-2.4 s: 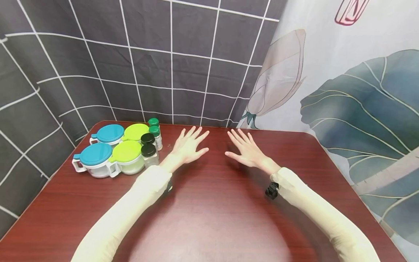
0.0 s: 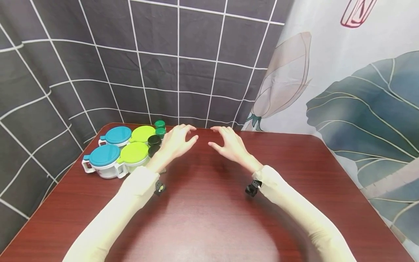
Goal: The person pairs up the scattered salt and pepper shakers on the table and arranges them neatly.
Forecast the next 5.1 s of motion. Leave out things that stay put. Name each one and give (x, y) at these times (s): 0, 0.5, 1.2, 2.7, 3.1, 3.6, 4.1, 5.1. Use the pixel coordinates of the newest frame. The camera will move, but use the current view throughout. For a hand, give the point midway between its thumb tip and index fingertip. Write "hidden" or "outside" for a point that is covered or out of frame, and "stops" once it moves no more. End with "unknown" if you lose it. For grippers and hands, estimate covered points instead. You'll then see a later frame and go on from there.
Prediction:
left hand: (198, 133) (190, 129) (180, 129) (160, 132) (155, 133) (147, 136) (138, 137) (123, 137)
right hand: (213, 136) (207, 137) (200, 140) (184, 144) (179, 145) (174, 147) (170, 150) (163, 153)

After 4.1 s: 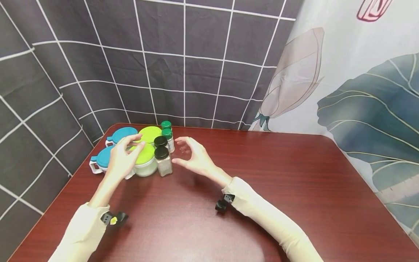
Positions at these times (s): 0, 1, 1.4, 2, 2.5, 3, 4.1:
left hand: (144, 138) (129, 139) (121, 141) (110, 145) (100, 147) (96, 152) (97, 161)
right hand: (176, 151) (169, 154) (166, 155) stops

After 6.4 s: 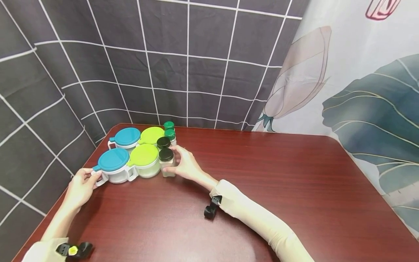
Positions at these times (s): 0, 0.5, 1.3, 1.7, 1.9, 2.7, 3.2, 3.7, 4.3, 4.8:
white seasoning pot with blue lid: (116, 166) (115, 166) (114, 168) (111, 167) (110, 168) (105, 164) (102, 162) (103, 160) (111, 159) (121, 159)
glass shaker with black cap: (168, 162) (167, 163) (168, 163) (168, 164) (168, 163) (171, 163) (173, 163) (174, 162) (178, 160) (181, 159)
left hand: (98, 173) (97, 174) (98, 173) (94, 173) (91, 174) (85, 171) (81, 170) (82, 169) (89, 167) (101, 164)
right hand: (168, 160) (167, 161) (168, 160) (167, 161) (167, 161) (170, 161) (172, 161) (174, 160) (176, 159) (180, 157)

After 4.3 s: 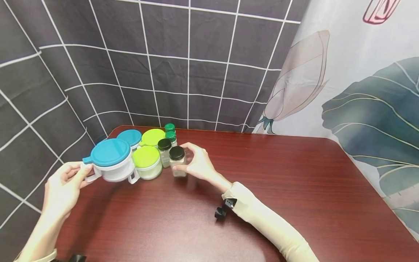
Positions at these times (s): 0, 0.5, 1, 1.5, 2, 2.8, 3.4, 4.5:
white seasoning pot with blue lid: (113, 160) (123, 160) (136, 159) (148, 161) (159, 162) (170, 162) (179, 161) (191, 159)
glass shaker with black cap: (178, 162) (182, 161) (185, 160) (189, 159) (195, 160) (203, 159) (209, 160) (220, 158)
left hand: (91, 168) (103, 165) (115, 164) (130, 164) (141, 164) (152, 162) (162, 161) (176, 159)
right hand: (177, 160) (180, 158) (183, 157) (189, 157) (194, 158) (202, 157) (208, 157) (220, 155)

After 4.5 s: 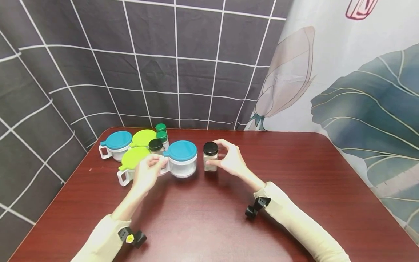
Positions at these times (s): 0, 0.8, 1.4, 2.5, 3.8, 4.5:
white seasoning pot with blue lid: (183, 159) (189, 156) (191, 152) (196, 147) (198, 143) (201, 141)
glass shaker with black cap: (211, 156) (215, 154) (217, 152) (219, 147) (220, 143) (221, 140)
left hand: (167, 159) (174, 158) (178, 154) (184, 147) (189, 143) (192, 142)
right hand: (211, 154) (215, 152) (217, 150) (220, 144) (221, 139) (222, 137)

